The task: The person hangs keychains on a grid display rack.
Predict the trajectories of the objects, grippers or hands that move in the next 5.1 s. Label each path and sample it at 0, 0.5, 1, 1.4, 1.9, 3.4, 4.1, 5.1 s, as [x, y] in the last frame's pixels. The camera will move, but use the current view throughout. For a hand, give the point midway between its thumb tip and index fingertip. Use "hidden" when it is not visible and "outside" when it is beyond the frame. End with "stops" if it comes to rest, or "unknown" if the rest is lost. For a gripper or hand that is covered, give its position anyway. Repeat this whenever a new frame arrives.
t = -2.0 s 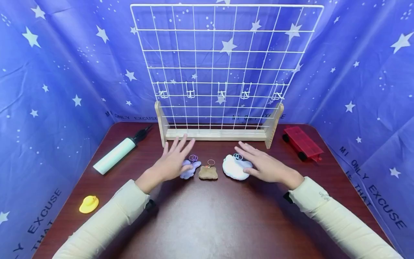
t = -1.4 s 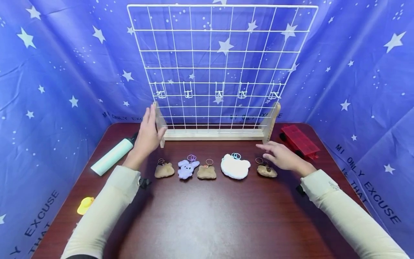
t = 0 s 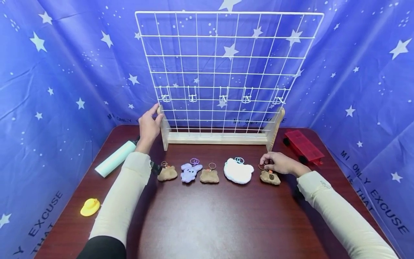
brown capybara plush keychain: [270, 178] [269, 179] [269, 180] [269, 175] [266, 162] [277, 127] [275, 121] [275, 120]
right hand: [266, 167] [266, 167] [268, 165] [271, 158] [276, 147] [290, 107] [289, 103] [289, 122]

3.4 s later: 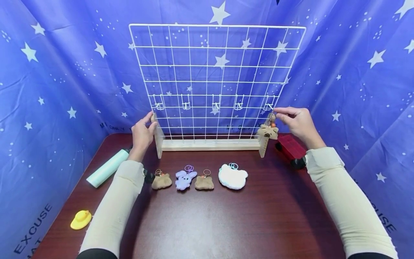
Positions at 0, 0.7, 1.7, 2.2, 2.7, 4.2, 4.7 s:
brown capybara plush keychain: [268, 132] [265, 126] stops
right hand: [279, 112] [278, 109] [279, 127] [263, 140] [249, 150] [239, 167] [238, 165]

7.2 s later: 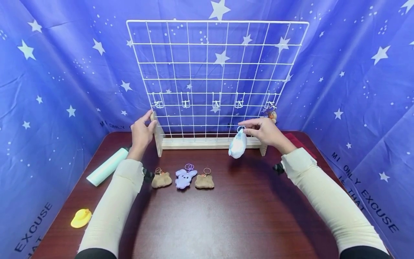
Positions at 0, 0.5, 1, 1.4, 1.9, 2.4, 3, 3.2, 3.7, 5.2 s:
white plush keychain: [238, 145] [236, 132] [237, 127] stops
right hand: [244, 128] [243, 114] [245, 107] [245, 107] [250, 110] [249, 119] [237, 137] [231, 147] [220, 158] [210, 171]

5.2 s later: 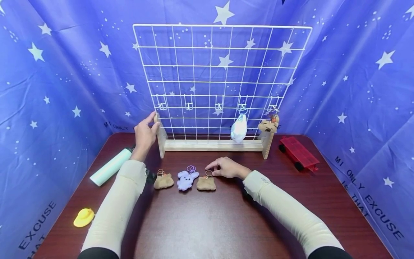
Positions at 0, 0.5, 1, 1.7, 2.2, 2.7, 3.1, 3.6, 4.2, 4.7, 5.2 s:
brown plush keychain: [206, 183] [206, 184] [206, 183] [209, 181] [212, 171] [213, 160] [214, 154] [217, 141] [218, 131] [219, 128] [218, 125]
right hand: [212, 173] [213, 174] [215, 174] [213, 168] [214, 159] [216, 145] [218, 139] [221, 126] [223, 113] [224, 109] [224, 109]

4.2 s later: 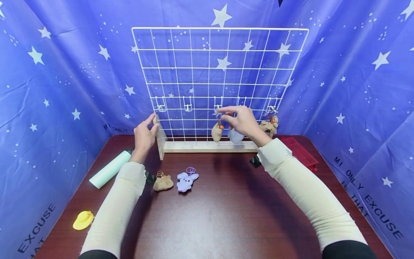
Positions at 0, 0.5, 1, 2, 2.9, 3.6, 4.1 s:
right hand: [222, 114] [223, 111] [223, 110] [212, 138] [196, 157] [191, 170] [193, 171]

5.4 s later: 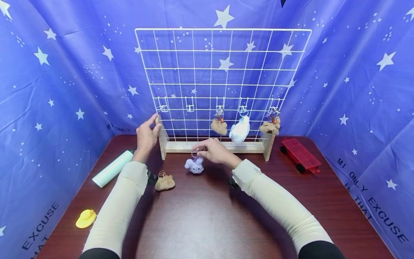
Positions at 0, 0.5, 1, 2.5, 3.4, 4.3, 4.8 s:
purple bunny plush keychain: [195, 166] [195, 149] [192, 133] [192, 128] stops
left hand: [160, 118] [160, 118] [160, 117] [160, 118] [158, 126] [162, 173] [164, 175]
right hand: [197, 153] [197, 135] [195, 118] [195, 112] [236, 116] [289, 112] [287, 115]

